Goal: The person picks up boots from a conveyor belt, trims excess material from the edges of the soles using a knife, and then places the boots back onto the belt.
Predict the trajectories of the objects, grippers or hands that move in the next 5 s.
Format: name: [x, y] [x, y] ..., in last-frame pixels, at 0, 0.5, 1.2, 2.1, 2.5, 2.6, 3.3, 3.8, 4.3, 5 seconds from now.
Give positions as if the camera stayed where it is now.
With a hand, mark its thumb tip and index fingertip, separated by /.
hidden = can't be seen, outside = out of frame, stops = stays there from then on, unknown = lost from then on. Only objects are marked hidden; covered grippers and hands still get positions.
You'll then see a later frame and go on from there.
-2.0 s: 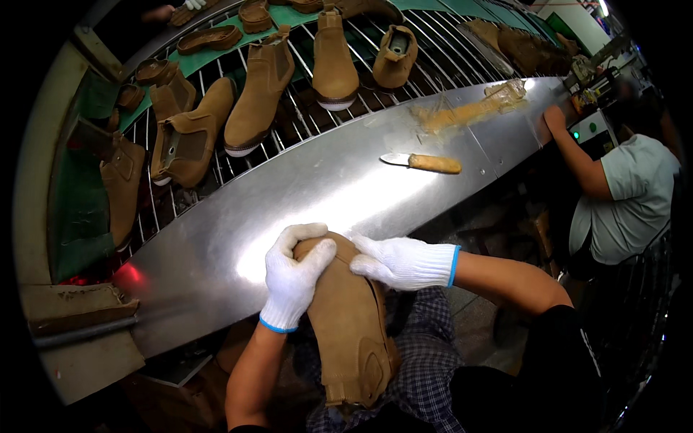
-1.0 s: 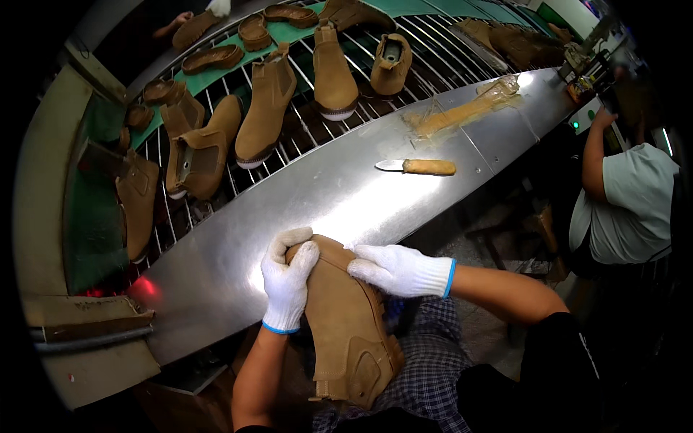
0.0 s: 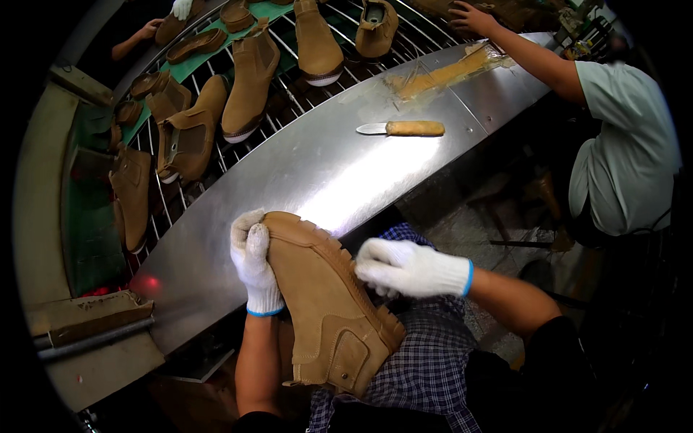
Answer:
tan suede boot with lug sole: [328, 303] [325, 306] [319, 312] [308, 314] [310, 315] [314, 313] [275, 201] [296, 214] [293, 217] [299, 216]
knife with wooden handle: [402, 129] [402, 129] [402, 129] [402, 129] [402, 129] [402, 129] [412, 120] [419, 113] [316, 201] [317, 202]
left hand: [259, 227]/[260, 214] [261, 227]/[259, 216] [248, 235]/[249, 221] [237, 245]/[235, 232] [241, 247]/[240, 236] [242, 245]/[241, 233] [300, 218]/[210, 139] [285, 261]/[216, 224] [291, 252]/[237, 203] [279, 255]/[267, 226]
right hand: [356, 273]/[365, 273] [319, 255]/[362, 271] [380, 351]/[367, 300] [357, 331]/[362, 311] [334, 312]/[343, 278] [318, 296]/[331, 255] [337, 174]/[327, 102] [431, 123]/[426, 106] [312, 229]/[302, 189] [339, 220]/[297, 199]

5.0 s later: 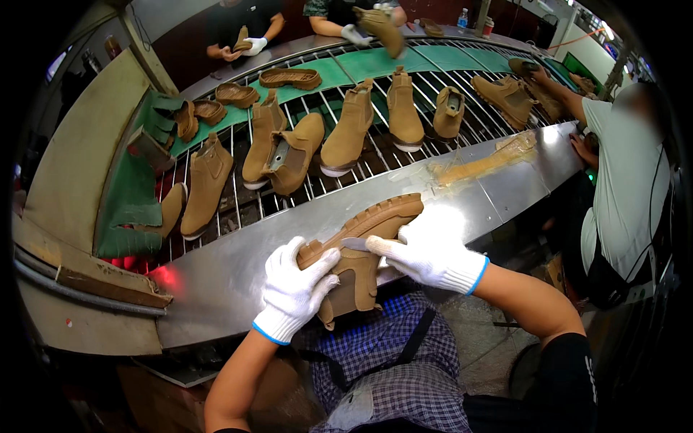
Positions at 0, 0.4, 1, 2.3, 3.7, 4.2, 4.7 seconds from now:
tan suede boot with lug sole: [357, 254] [356, 252] [339, 251] [339, 253] [361, 312] [353, 335] [351, 331]
knife with wooden handle: [374, 247] [450, 222] [402, 215] [395, 232] [412, 253] [372, 281] [357, 287]
left hand: [331, 283]/[331, 256] [337, 279]/[331, 249] [382, 219]/[360, 185] [376, 226]/[371, 189] [356, 277]/[335, 260] [350, 294]/[325, 268] [351, 285]/[330, 261]
right hand: [389, 264]/[364, 239] [456, 237]/[446, 213] [401, 232]/[402, 204] [400, 248]/[396, 214] [412, 274]/[413, 245] [380, 295]/[391, 276] [360, 300]/[363, 303]

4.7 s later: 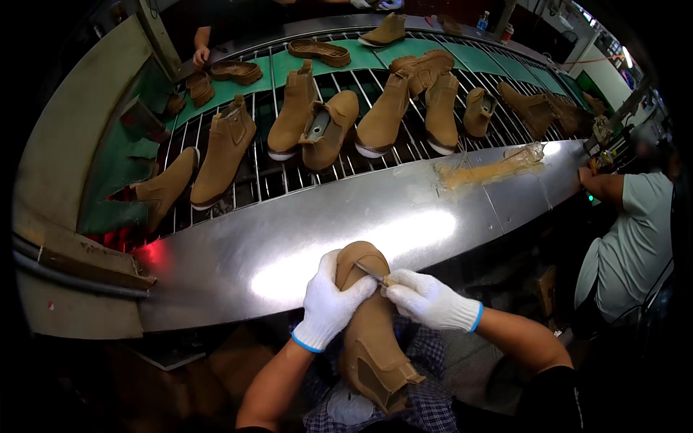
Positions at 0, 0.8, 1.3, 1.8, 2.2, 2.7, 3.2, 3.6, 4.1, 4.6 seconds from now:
tan suede boot with lug sole: [371, 325] [367, 336] [367, 344] [359, 333] [358, 334] [333, 313] [350, 306] [364, 300] [363, 265] [340, 240]
knife with wooden handle: [380, 278] [328, 255] [320, 266] [329, 244] [311, 253] [411, 205] stops
left hand: [377, 276]/[352, 249] [370, 287]/[341, 254] [365, 297]/[336, 274] [360, 295]/[331, 265] [354, 295]/[325, 265] [298, 301]/[295, 267] [264, 264]/[286, 250] [289, 267]/[291, 247] [291, 314]/[320, 294] [279, 286]/[333, 272]
right hand: [386, 293]/[384, 296] [352, 287]/[359, 252] [346, 287]/[349, 258] [342, 271]/[351, 255] [328, 276]/[336, 249] [357, 319]/[359, 285] [347, 307]/[315, 311] [360, 317]/[334, 313] [337, 298]/[324, 272] [367, 309]/[381, 247]

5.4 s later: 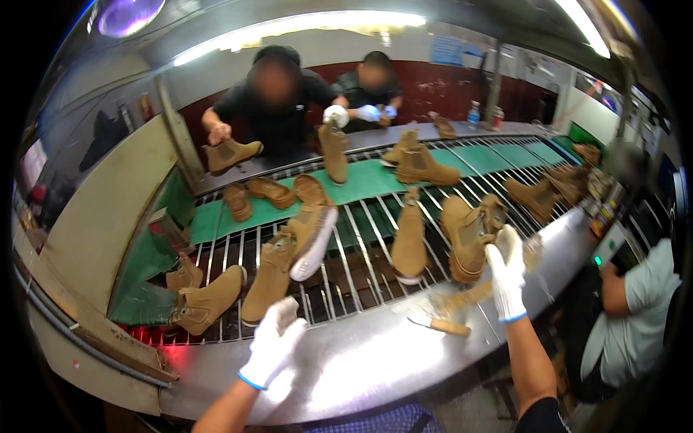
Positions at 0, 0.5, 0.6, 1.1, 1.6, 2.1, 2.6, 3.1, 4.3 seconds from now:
tan suede boot upper on last: [493, 213] [493, 213] [493, 213] [493, 213] [493, 213] [493, 213] [486, 214] [490, 242] outside
brown rubber sole: [311, 193] [311, 193] [311, 198] [327, 175] [312, 301] [306, 360] [298, 355] [300, 360] [329, 367]
brown rubber sole: [271, 192] [271, 192] [271, 192] [265, 196] [210, 301] [223, 379] stops
left hand: [303, 325]/[292, 301] [279, 219]/[270, 207] [285, 218]/[274, 205] [272, 202]/[268, 203] [200, 346]/[182, 324] [313, 425]/[292, 404] [338, 414]/[324, 398] [341, 411]/[319, 389] [302, 319]/[300, 300]
right hand: [490, 246]/[503, 229] [331, 205]/[350, 205] [321, 211]/[338, 219] [342, 182]/[342, 191] [342, 321]/[344, 310] [509, 270]/[516, 264] [477, 232]/[504, 226] [512, 256]/[503, 252] [446, 414]/[399, 418]

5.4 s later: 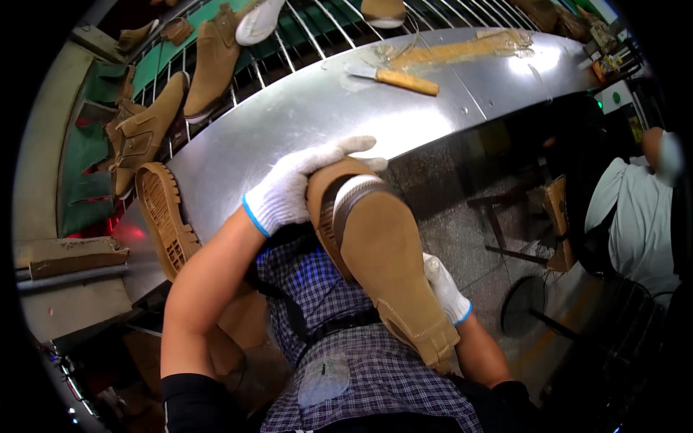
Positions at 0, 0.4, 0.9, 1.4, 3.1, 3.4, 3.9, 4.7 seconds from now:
tan suede boot upper on last: [392, 271] [389, 279] [389, 278] [390, 282] [274, 279] [248, 306] [172, 379] [143, 183]
brown rubber sole: [331, 216] [333, 225] [336, 223] [338, 226] [274, 193] [251, 201] [251, 250] [312, 87]
left hand: [340, 144]/[370, 146] [348, 152]/[376, 156] [358, 163]/[388, 167] [364, 176]/[393, 166] [219, 169]/[266, 167] [237, 214]/[250, 177] [248, 300]/[272, 265] [182, 258]/[148, 192]
right hand: [424, 256]/[388, 256] [422, 273]/[389, 275] [424, 276]/[393, 276] [422, 276]/[394, 276] [327, 276]/[329, 262] [262, 194]/[253, 169] [466, 107]/[342, 116] [378, 50]/[281, 42]

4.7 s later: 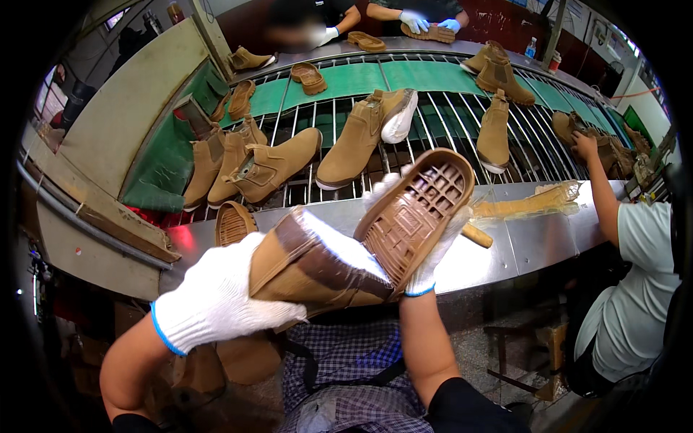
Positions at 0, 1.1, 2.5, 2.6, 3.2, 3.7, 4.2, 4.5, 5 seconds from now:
knife with wooden handle: [472, 233] [472, 233] [472, 233] [472, 233] [472, 233] [472, 233] [428, 225] [455, 225] [321, 292]
tan suede boot upper on last: [316, 268] [367, 281] [377, 368] [377, 367] [377, 363] [378, 363] [378, 366] [323, 252] [318, 285]
brown rubber sole: [415, 220] [425, 263] [411, 341] [410, 344] [411, 336] [410, 336] [417, 363] [345, 225] [321, 251]
left hand: [300, 317]/[273, 248] [349, 328]/[324, 267] [355, 429]/[374, 424] [353, 430]/[372, 424] [348, 432]/[370, 426] [345, 431]/[370, 426] [334, 395]/[356, 385] [282, 256]/[276, 245] [308, 299]/[267, 240]
right hand: [471, 216]/[407, 176] [445, 339]/[411, 218] [403, 402]/[427, 374] [397, 411]/[425, 380] [406, 358]/[422, 335] [403, 331]/[419, 314] [433, 246]/[440, 231] [473, 244]/[474, 227] [347, 311]/[365, 290]

